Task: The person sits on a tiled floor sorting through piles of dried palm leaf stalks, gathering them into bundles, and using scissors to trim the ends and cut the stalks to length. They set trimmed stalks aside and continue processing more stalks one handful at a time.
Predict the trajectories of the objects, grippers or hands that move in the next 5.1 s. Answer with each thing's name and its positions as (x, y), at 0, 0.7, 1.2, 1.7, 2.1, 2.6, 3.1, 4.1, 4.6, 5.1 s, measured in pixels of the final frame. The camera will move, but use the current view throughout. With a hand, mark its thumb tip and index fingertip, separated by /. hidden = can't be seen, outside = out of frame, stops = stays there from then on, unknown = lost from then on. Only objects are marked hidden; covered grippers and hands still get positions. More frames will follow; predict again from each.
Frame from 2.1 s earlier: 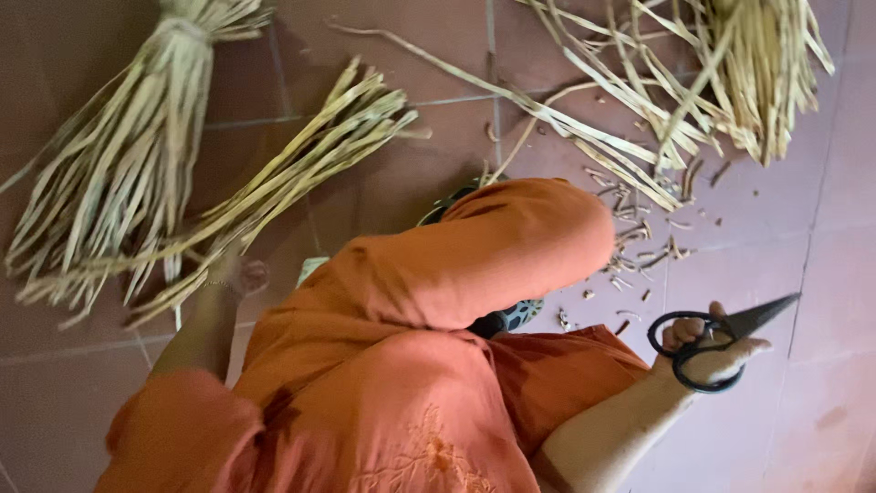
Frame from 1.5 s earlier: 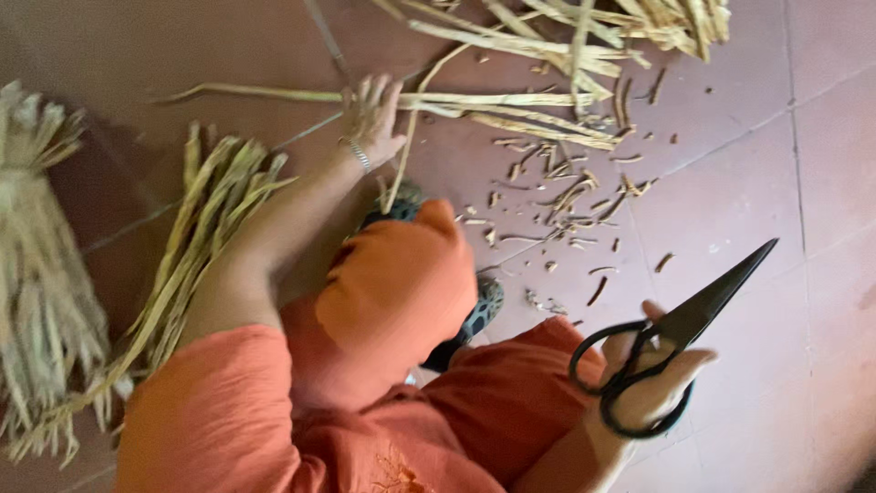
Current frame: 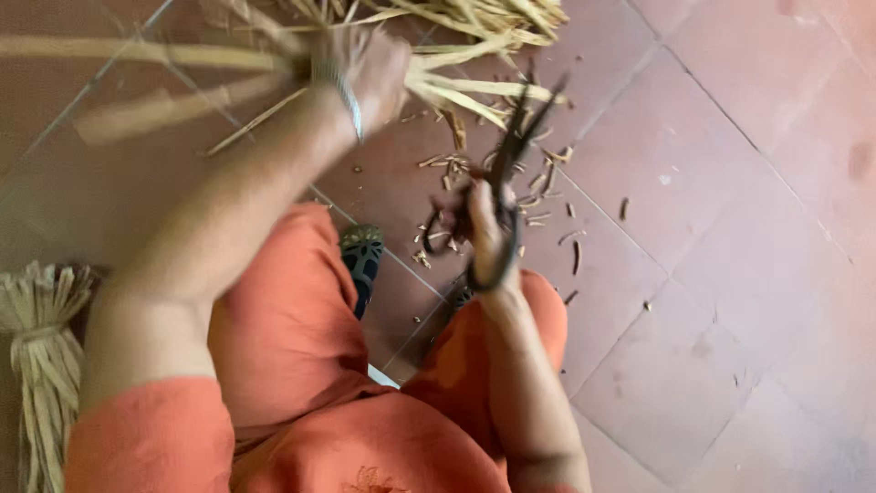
large black scissors: (495, 185) (482, 234) (430, 251) (461, 222) (513, 196) (522, 209) (545, 199) (517, 182) (491, 186) (520, 192)
handful of dried stalks: (349, 66) (442, 194) (384, 143) (339, 150) (368, 192) (376, 194) (411, 230) (396, 202) (390, 198) (400, 215)
left hand: (397, 97)/(385, 76) (424, 200)/(437, 162) (381, 67)/(408, 63) (388, 116)/(389, 113) (415, 182)/(411, 167) (418, 189)/(418, 178) (446, 219)/(448, 213) (434, 195)/(432, 186) (429, 184)/(420, 175) (429, 186)/(441, 190)
right hand: (486, 185)/(476, 172) (453, 227)/(462, 202) (413, 261)/(417, 235) (469, 226)/(450, 196) (533, 225)/(500, 175) (536, 224)/(500, 208) (491, 206)/(517, 183) (495, 196)/(498, 173) (493, 211)/(477, 184) (500, 205)/(491, 188)

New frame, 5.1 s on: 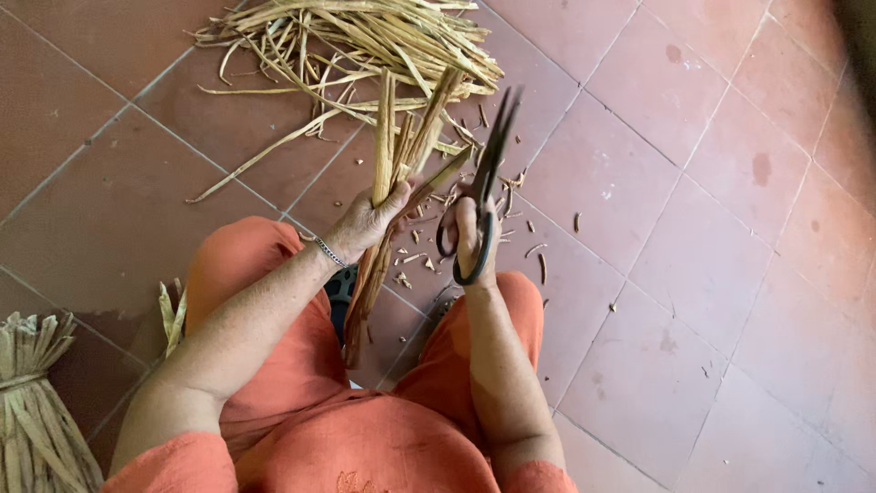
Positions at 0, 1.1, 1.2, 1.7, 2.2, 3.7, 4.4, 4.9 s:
large black scissors: (482, 189) (507, 184) (511, 187) (456, 184) (465, 190) (490, 185) (464, 198) (477, 199)
handful of dried stalks: (383, 212) (409, 250) (404, 253) (399, 225) (395, 239) (398, 236) (384, 217) (375, 217)
left hand: (406, 189)/(416, 196) (426, 245)/(427, 245) (425, 235)/(429, 232) (411, 186)/(435, 182) (404, 184)/(427, 184) (423, 230)/(424, 229) (421, 218)/(397, 197) (407, 213)/(408, 203)
right hand: (467, 200)/(458, 190) (461, 204)/(474, 195) (465, 204)/(479, 196) (417, 221)/(435, 198) (423, 214)/(437, 197) (463, 199)/(476, 181) (454, 222)/(464, 196) (488, 221)/(466, 186)

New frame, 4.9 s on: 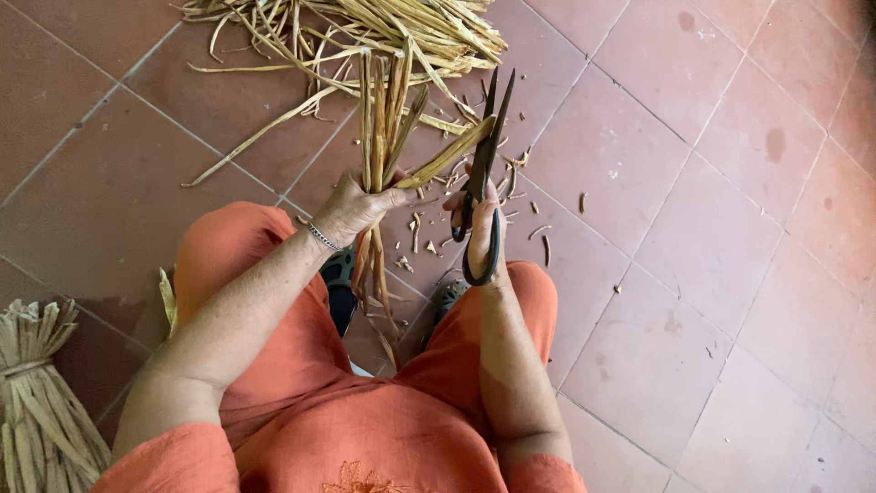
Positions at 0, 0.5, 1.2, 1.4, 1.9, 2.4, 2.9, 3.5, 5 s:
large black scissors: (480, 178) (497, 180) (454, 208) (456, 190) (490, 174) (448, 179) (397, 193) (449, 184) (490, 182)
handful of dried stalks: (375, 199) (380, 203) (272, 95) (353, 194) (444, 251) (433, 172) (377, 143) (388, 123) (401, 149)
left hand: (408, 194)/(409, 184) (406, 188)/(409, 184) (304, 73)/(316, 69) (385, 187)/(391, 175) (460, 279)/(463, 277) (431, 129)/(454, 128) (390, 76)/(399, 68) (406, 118)/(398, 105) (422, 151)/(416, 144)
right hand: (492, 201)/(469, 165) (508, 194)/(475, 187) (442, 219)/(436, 193) (454, 197)/(428, 181) (452, 185)/(438, 186) (464, 177)/(449, 167) (395, 204)/(402, 179) (433, 208)/(460, 175) (485, 201)/(486, 184)

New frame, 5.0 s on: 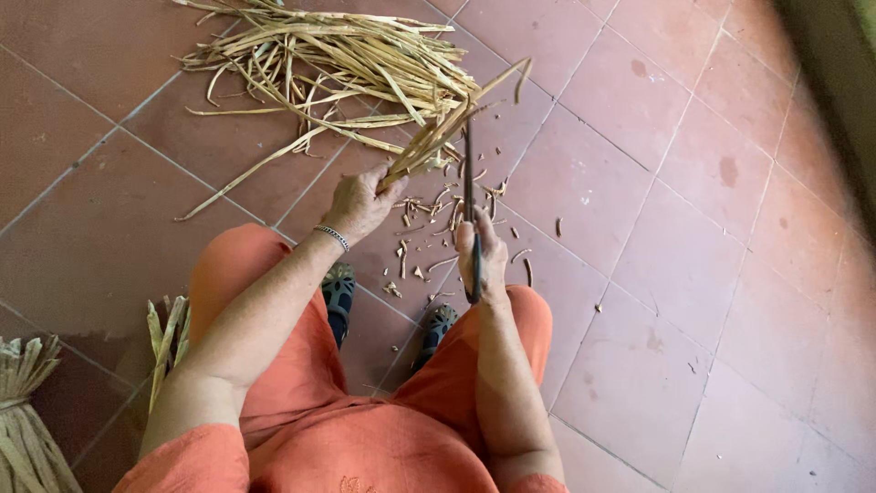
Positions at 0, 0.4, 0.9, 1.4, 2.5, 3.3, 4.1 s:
large black scissors: (469, 205) (460, 217) (463, 224) (478, 217) (527, 215) (459, 255) (487, 233)
handful of dried stalks: (386, 178) (371, 179) (359, 183) (368, 190) (365, 211) (301, 182) (255, 172)
left hand: (405, 179)/(400, 173) (401, 176)/(399, 180) (394, 181)/(392, 179) (402, 197)/(401, 195) (389, 213)/(397, 210) (308, 145)/(323, 164) (277, 136)/(274, 130)
right hand: (465, 222)/(466, 208) (455, 232)/(463, 210) (453, 237)/(468, 214) (474, 231)/(469, 212) (514, 212)/(533, 209) (488, 250)/(438, 245) (513, 226)/(466, 226)

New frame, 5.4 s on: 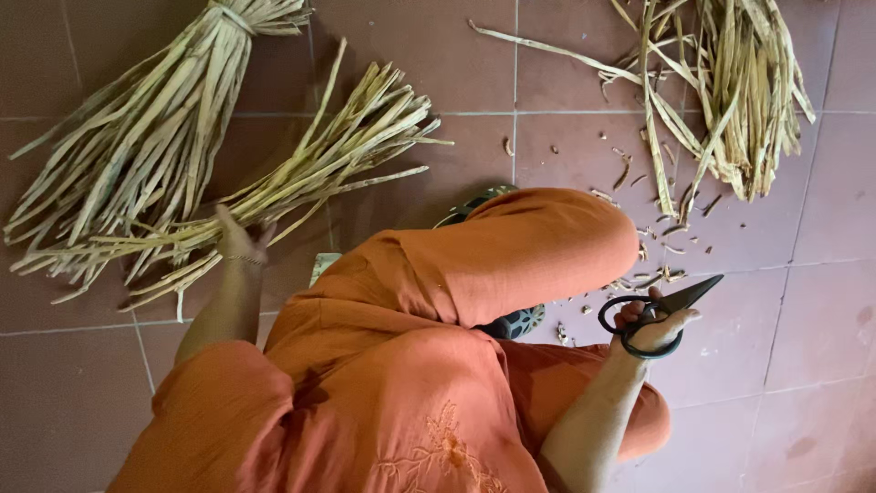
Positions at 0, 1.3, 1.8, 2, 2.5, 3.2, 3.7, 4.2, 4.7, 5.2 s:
large black scissors: (658, 311) (802, 92) (755, 59) (717, 101) (597, 224) (753, 408) (759, 409) outside (786, 387) (751, 316)
loose pile of dried stalks: (739, 75) (739, 75) (762, 61) (721, 81) (610, 202) (601, 209) stops
handful of dried stalks: hidden hidden hidden hidden hidden (642, 196) (831, 176) (810, 336) (770, 341) (758, 289)
left hand: (213, 198)/(235, 218) (528, 149)/(551, 92) (503, 152)/(528, 103) (517, 155)/(534, 102) (606, 176)/(595, 173) (644, 214)/(638, 196) (826, 182)/(826, 159) (756, 314)/(737, 307) (740, 328)/(741, 319) (786, 267)/(791, 262)
right hand: (705, 317)/(652, 291) (787, 115)/(809, 94) (746, 72)/(743, 71) (707, 116)/(709, 110) (593, 240)/(605, 230) (766, 440)/(735, 384) (783, 411)/(777, 382) outside (771, 348)/(779, 357) (714, 287)/(739, 290)

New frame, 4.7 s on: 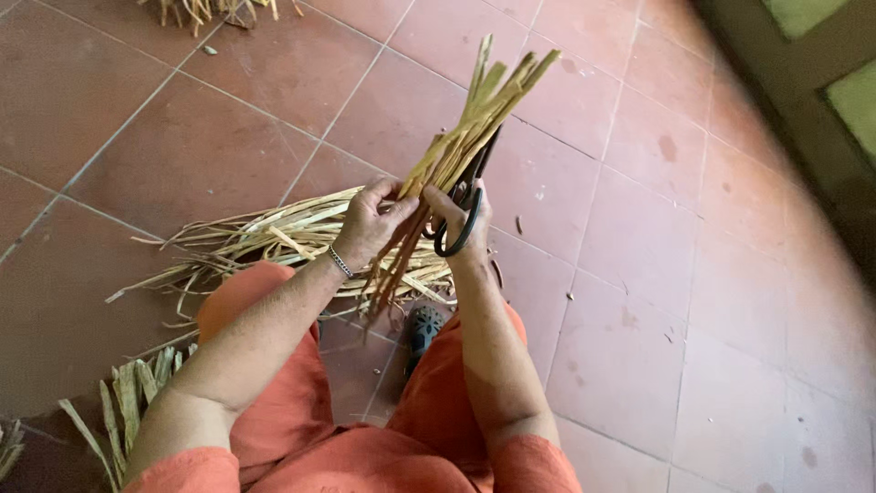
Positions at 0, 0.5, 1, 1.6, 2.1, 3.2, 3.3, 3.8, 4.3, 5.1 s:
large black scissors: (468, 189) (416, 186) (414, 179) (362, 196) (383, 172) (383, 178) (379, 179) (374, 179) (376, 182) (401, 166)
handful of dried stalks: (431, 185) (392, 175) (390, 173) (340, 187) (318, 189) (323, 202) stops
left hand: (414, 200)/(414, 194) (372, 155)/(377, 148) (370, 187)/(391, 194) (336, 145)/(350, 152) (328, 153)/(332, 157) (342, 165)/(352, 162) (336, 160)/(349, 175) (341, 163)/(339, 160) (338, 166)/(337, 169) (337, 162)/(341, 173)
right hand: (431, 189)/(445, 184) (379, 203)/(395, 185) (384, 194)/(400, 169) (341, 222)/(356, 188) (395, 179)/(374, 173) (389, 191)/(374, 176) (382, 193)/(372, 176) (381, 198)/(369, 177) (383, 199)/(370, 182) (394, 176)/(383, 167)

